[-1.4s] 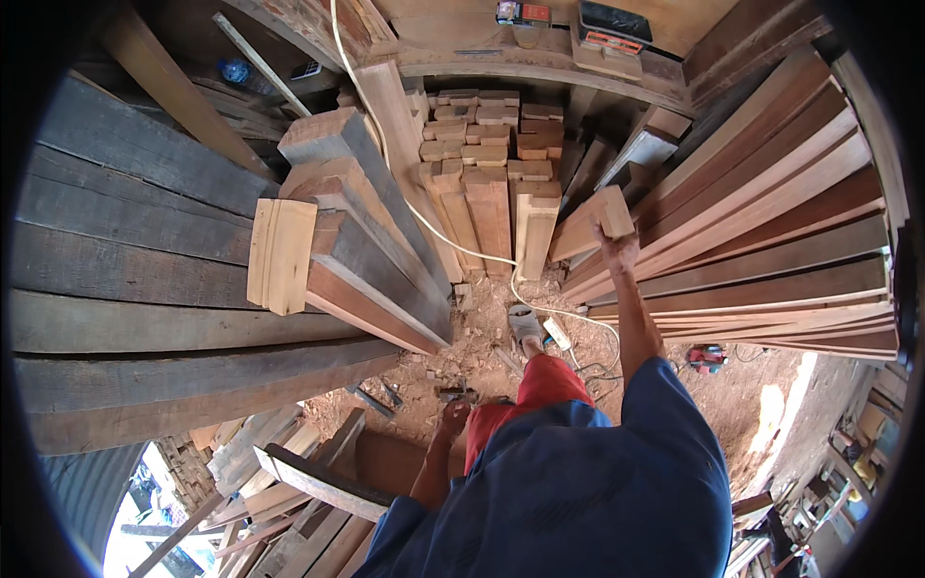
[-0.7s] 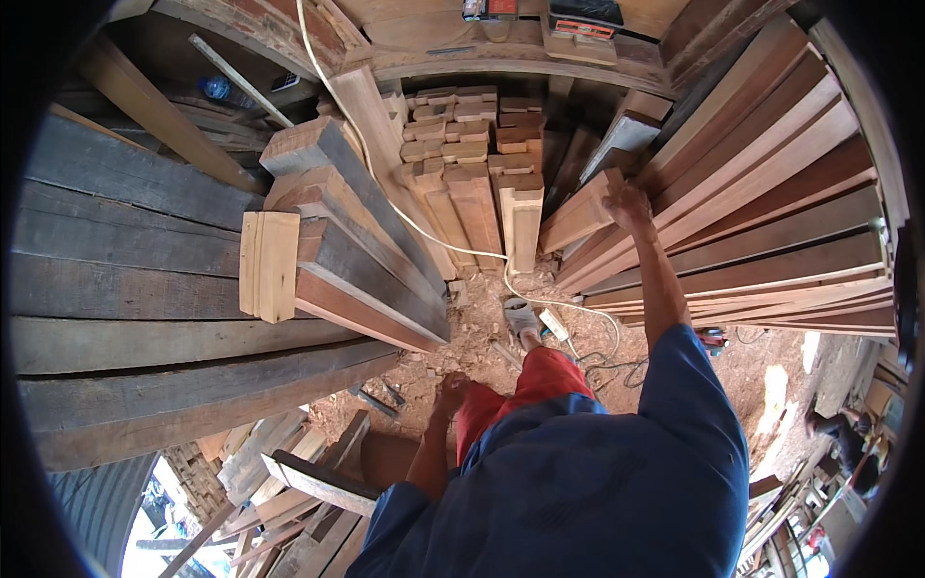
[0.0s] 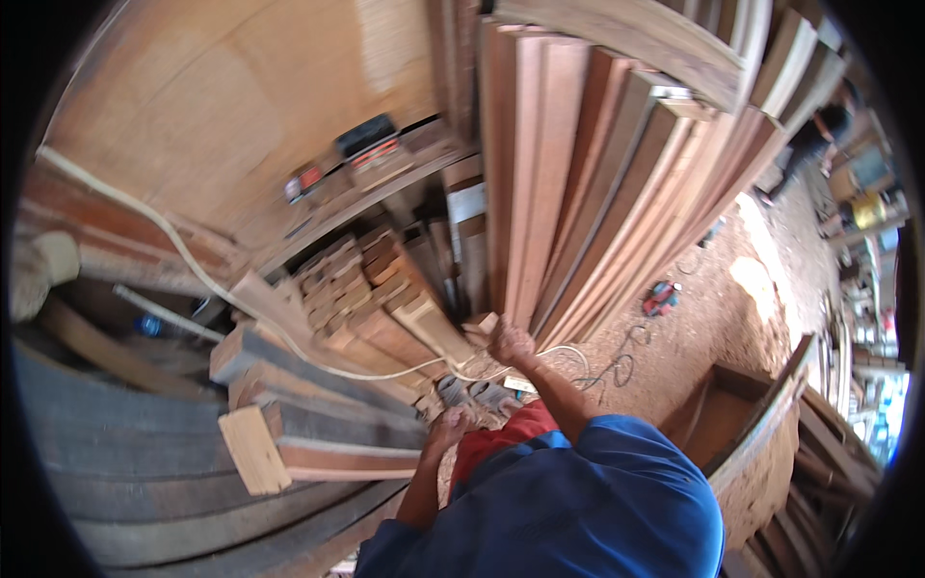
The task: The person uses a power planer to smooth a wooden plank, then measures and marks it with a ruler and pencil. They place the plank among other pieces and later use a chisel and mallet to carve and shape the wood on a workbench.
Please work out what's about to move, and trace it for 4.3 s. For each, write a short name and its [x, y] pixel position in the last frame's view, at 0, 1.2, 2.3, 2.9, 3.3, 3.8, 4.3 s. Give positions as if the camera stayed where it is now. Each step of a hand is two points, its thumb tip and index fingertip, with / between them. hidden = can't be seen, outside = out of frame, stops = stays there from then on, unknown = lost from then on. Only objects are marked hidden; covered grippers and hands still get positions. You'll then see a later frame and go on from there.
short reddish wooden plank: [481, 329] [487, 338] [485, 356] [480, 338] [463, 312] [465, 291] [463, 305]
left hand: [466, 418]/[458, 410] [415, 438]/[405, 420] [424, 426]/[415, 402] [422, 415]/[414, 397] [423, 425]/[415, 411] stops
right hand: [490, 344]/[503, 322] [499, 366]/[516, 340] [499, 382]/[497, 363] [497, 348]/[492, 324] [473, 300]/[460, 291] [474, 267]/[457, 247] [475, 301]/[459, 270]

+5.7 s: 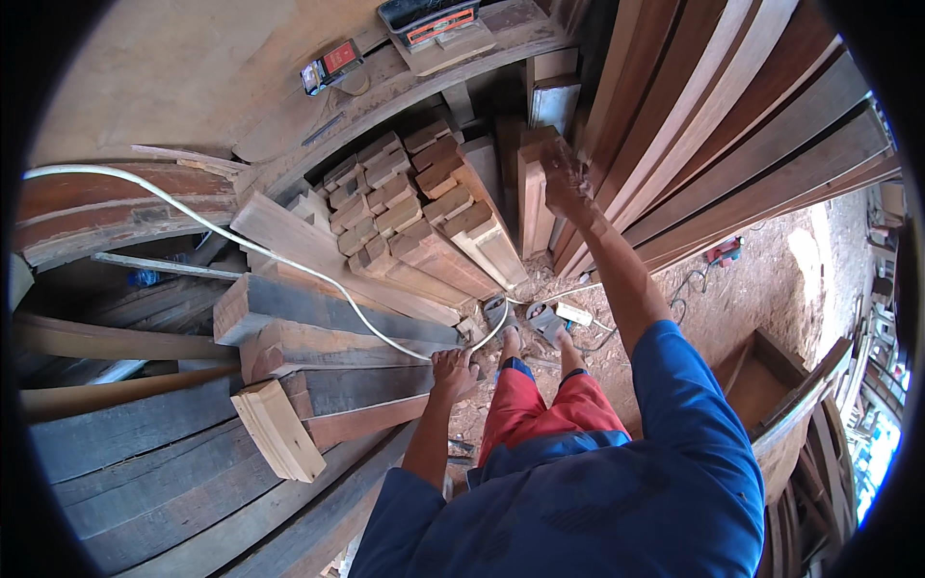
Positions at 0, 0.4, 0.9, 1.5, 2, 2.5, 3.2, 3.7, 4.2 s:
short reddish wooden plank: [536, 205] [515, 200] [513, 208] [535, 203] stops
left hand: [476, 369]/[468, 352] [478, 371]/[470, 353] [480, 370]/[471, 354] [482, 377]/[473, 359] [483, 379]/[475, 366] [492, 368]/[486, 350] outside outside outside
right hand: [555, 187]/[541, 149] [535, 180]/[534, 141] [510, 173]/[496, 139] [547, 173]/[534, 150] [556, 276]/[558, 257] [568, 347]/[572, 334] [556, 303]/[562, 298] [555, 313]/[557, 309] [533, 311]/[535, 304]

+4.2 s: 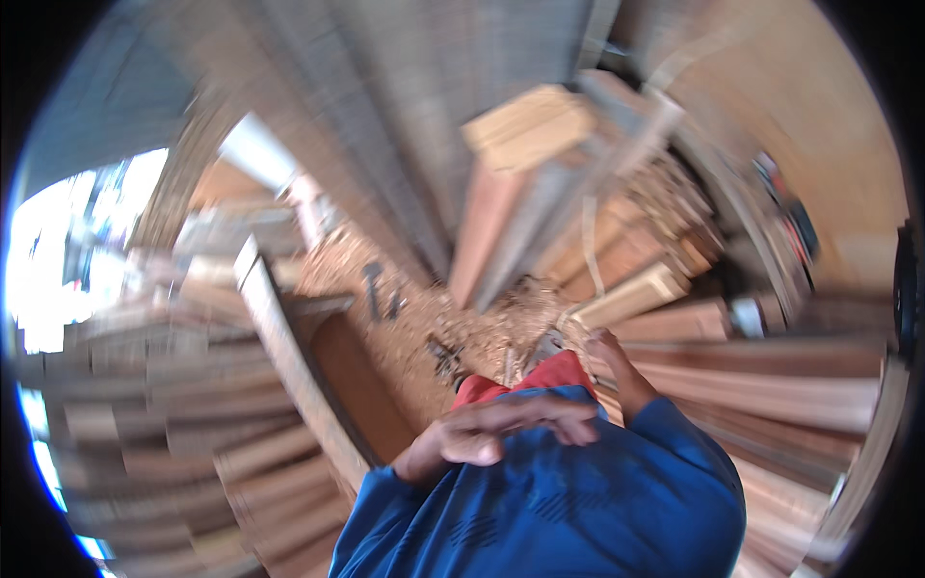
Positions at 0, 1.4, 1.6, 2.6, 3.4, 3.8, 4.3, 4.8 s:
grooved wooden plank with pencil marks: hidden [251, 468] [251, 468] [242, 464] [267, 452] [278, 458] [311, 445] [265, 394]
left hand: [486, 463]/[585, 419] [391, 445]/[386, 441] [386, 450]/[379, 447] [232, 456]/[217, 462] [261, 449]/[244, 447] [290, 464]/[274, 462] [305, 478]/[312, 476] [312, 440]/[301, 432]
right hand: [587, 342]/[590, 342] [414, 374]/[416, 369] [386, 376]/[385, 367] [359, 398]/[348, 370] [293, 413]/[305, 413] [288, 436]/[300, 445] [307, 437]/[316, 436] [289, 405]/[286, 379]

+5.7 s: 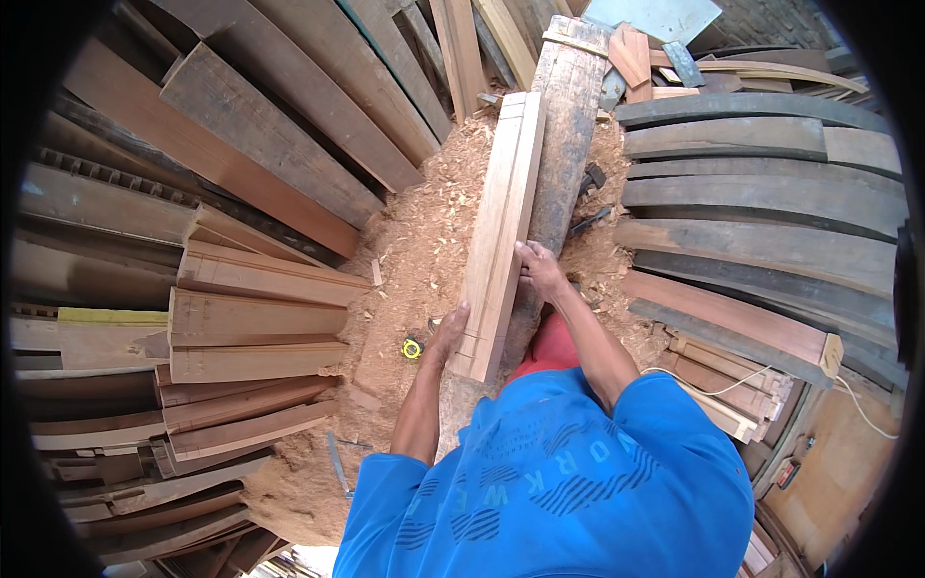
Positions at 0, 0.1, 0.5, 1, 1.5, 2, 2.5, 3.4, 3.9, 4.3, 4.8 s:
grooved wooden plank with pencil marks: [500, 234] [502, 234] [519, 239] [538, 201] [541, 177] [481, 128] [462, 126] [542, 153] [541, 166] [534, 169] [541, 157]
dark axe-shaped mallet: [590, 182] [590, 182] [590, 182] [590, 182] [590, 182] [584, 184] [592, 205] [622, 256] [640, 253] [667, 238] [638, 249]
chisel with dark handle: [590, 221] [590, 221] [590, 221] [590, 221] [590, 221] [590, 221] [590, 221] [602, 277] [618, 275] [637, 263] [597, 269]
left hand: [466, 302]/[471, 314] [467, 303]/[472, 314] [473, 310]/[473, 317] [500, 275]/[472, 242] [513, 258]/[481, 232] [527, 246]/[481, 225] [515, 252]/[477, 228] [520, 245]/[491, 219] [503, 224]/[489, 211] [497, 220]/[483, 209] [501, 214]/[480, 200]
right hand: [517, 245]/[516, 248] [510, 238]/[507, 240] [520, 251]/[516, 253] [576, 245]/[572, 255] [592, 247]/[592, 255] [570, 195]/[577, 202] [582, 217]/[588, 223] [603, 269]/[605, 274] [618, 260]/[611, 267] [645, 239]/[634, 241] [617, 247]/[608, 248]

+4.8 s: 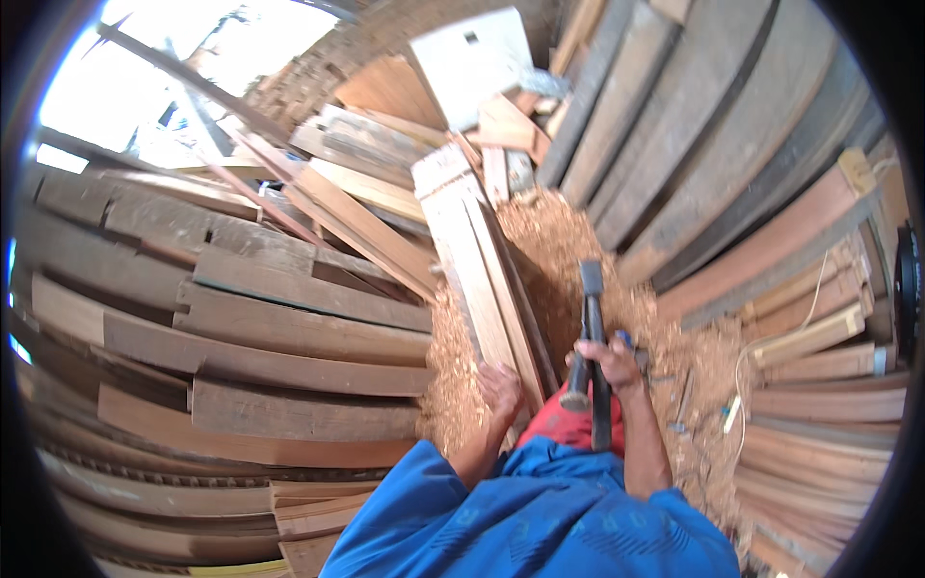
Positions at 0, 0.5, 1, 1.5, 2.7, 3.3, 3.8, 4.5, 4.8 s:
grooved wooden plank with pencil marks: [494, 296] [497, 331] stops
dark axe-shaped mallet: [596, 340] [601, 380] [618, 413] [640, 416] [553, 379] [605, 383] [594, 375] [646, 356] [542, 348]
chisel with dark handle: [578, 379] [581, 438] [488, 337] [524, 337] [511, 376] [515, 376] [514, 335] [510, 334] [495, 345]
left hand: [500, 364]/[477, 363] [589, 446]/[607, 413] [504, 318]/[498, 309] [553, 335]/[542, 330] [539, 364]/[533, 341] [543, 361]/[536, 358] [547, 320]/[537, 317] [536, 322]/[532, 318] [526, 333]/[517, 309]
right hand: [584, 346]/[582, 348] [599, 378]/[593, 374] [572, 416]/[586, 401] [588, 414]/[599, 409] [564, 402]/[571, 371] [567, 414]/[577, 386] [573, 410]/[584, 379] [585, 372]/[595, 358] [549, 370]/[560, 346]

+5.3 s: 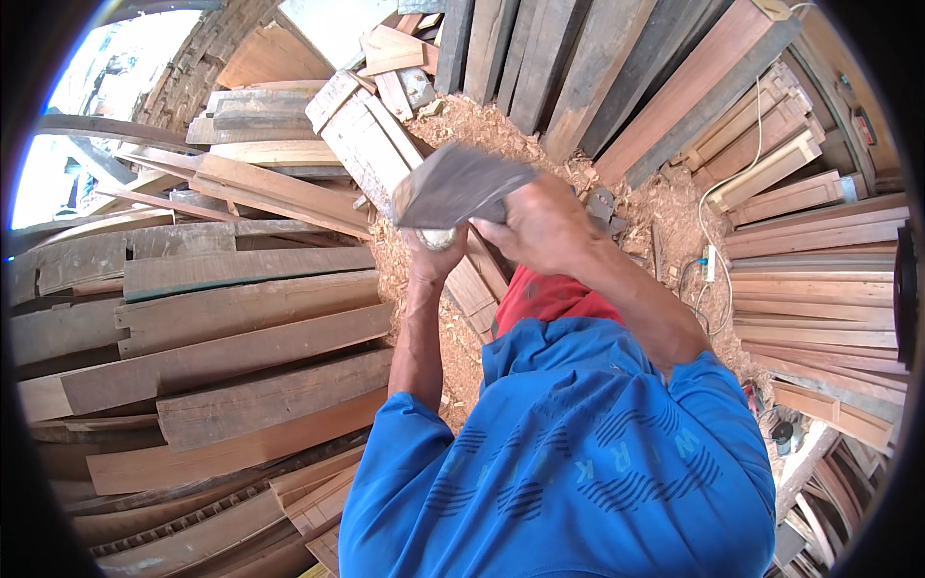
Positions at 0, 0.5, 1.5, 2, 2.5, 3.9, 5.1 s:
dark axe-shaped mallet: [467, 191] [495, 174] [516, 195] [517, 205] [589, 121] [464, 158] [549, 91]
chisel with dark handle: [437, 236] [421, 219] [435, 243] [404, 169] [410, 167] [395, 190] [401, 156]
left hand: [462, 213]/[446, 198] [450, 200]/[432, 188] [462, 225]/[451, 210] [436, 148]/[427, 141] [438, 151]/[434, 147] [423, 173]/[409, 164] [428, 139]/[425, 137]
right hand: [489, 224]/[488, 194] [509, 233]/[510, 201] [515, 247]/[522, 213] [514, 257]/[515, 225] [534, 177]/[543, 143] [487, 207]/[487, 173] [509, 147]/[517, 128]

